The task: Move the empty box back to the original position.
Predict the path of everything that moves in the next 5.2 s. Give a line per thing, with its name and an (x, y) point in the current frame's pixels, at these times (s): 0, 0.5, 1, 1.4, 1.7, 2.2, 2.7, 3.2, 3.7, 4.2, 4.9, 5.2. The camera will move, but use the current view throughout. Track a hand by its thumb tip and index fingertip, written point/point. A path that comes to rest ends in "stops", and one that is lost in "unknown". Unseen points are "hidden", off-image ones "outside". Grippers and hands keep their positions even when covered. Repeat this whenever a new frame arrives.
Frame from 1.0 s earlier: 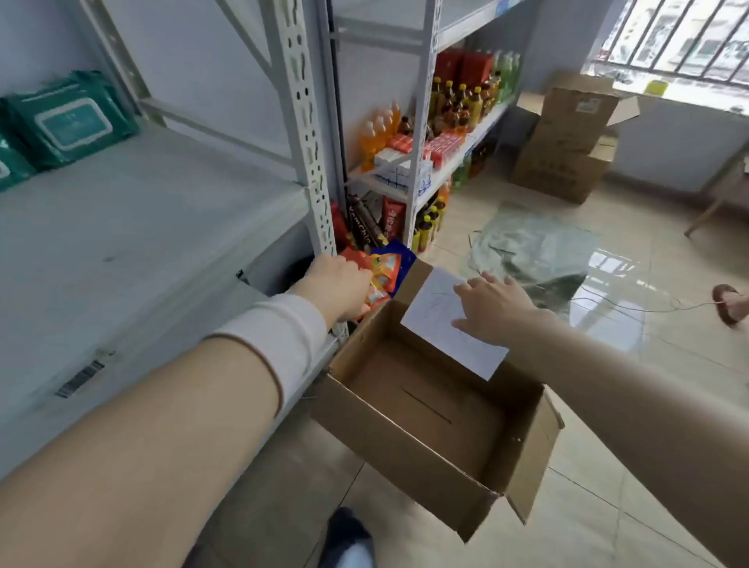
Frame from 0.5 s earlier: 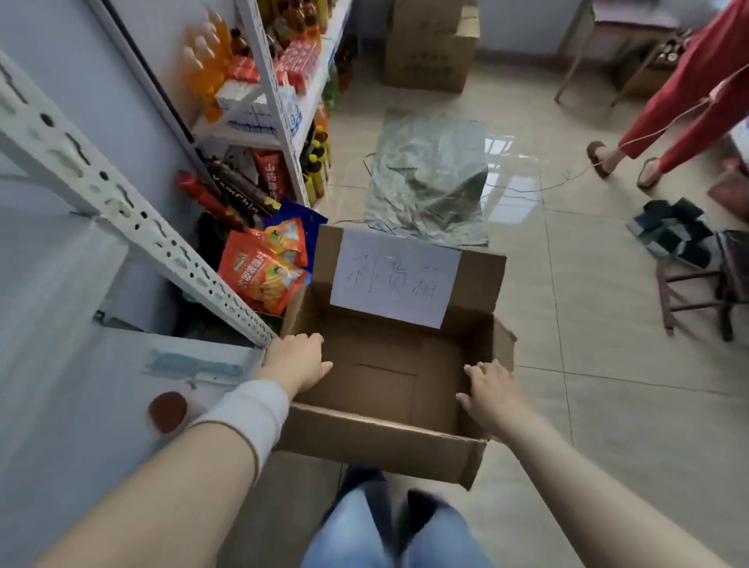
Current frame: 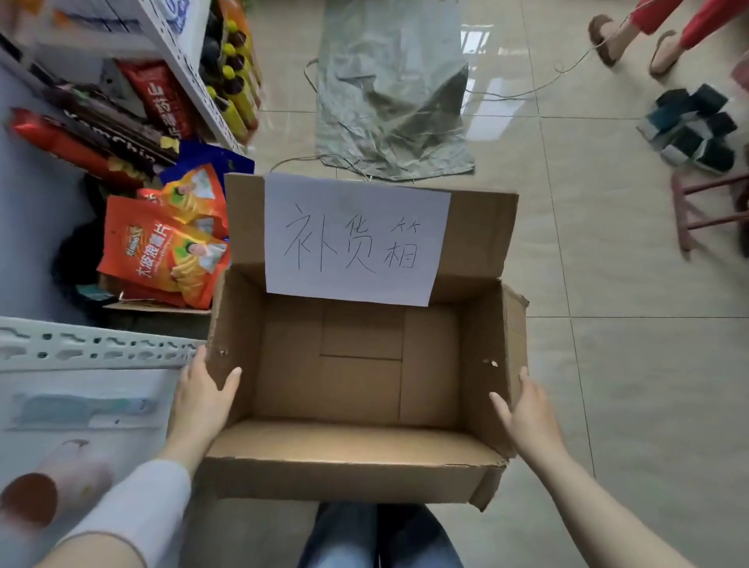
open cardboard box with paper label: (365, 345) (364, 346) (366, 354) (383, 364) (407, 399) (453, 510) outside outside outside outside outside outside
left hand: (236, 370)/(202, 349) (218, 340)/(214, 344) (193, 350)/(193, 356) (152, 417)/(154, 417) outside outside outside unknown
right hand: (493, 392)/(523, 369) (504, 360)/(505, 365) (530, 362)/(527, 368) (600, 368)/(591, 367) (665, 349)/(641, 345) (719, 407)/(685, 387) (709, 531)/(658, 496) outside unknown

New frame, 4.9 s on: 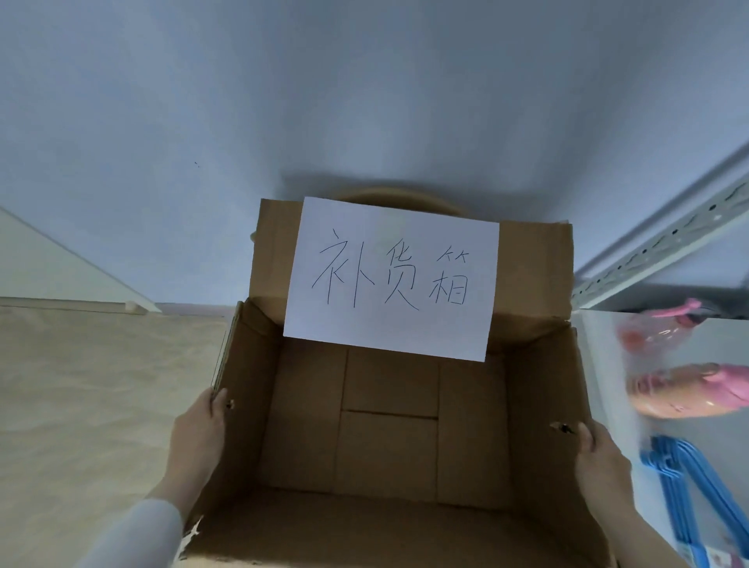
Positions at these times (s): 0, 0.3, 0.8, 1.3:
open cardboard box with paper label: (398, 401) (397, 385) (387, 379) (385, 384)
left hand: (222, 392)/(222, 397) (226, 377)/(225, 384) (217, 362)/(216, 372) (217, 357)/(214, 364)
right hand: (587, 425)/(585, 422) (578, 406)/(574, 409) (556, 392)/(560, 391) (554, 387)/(554, 386)

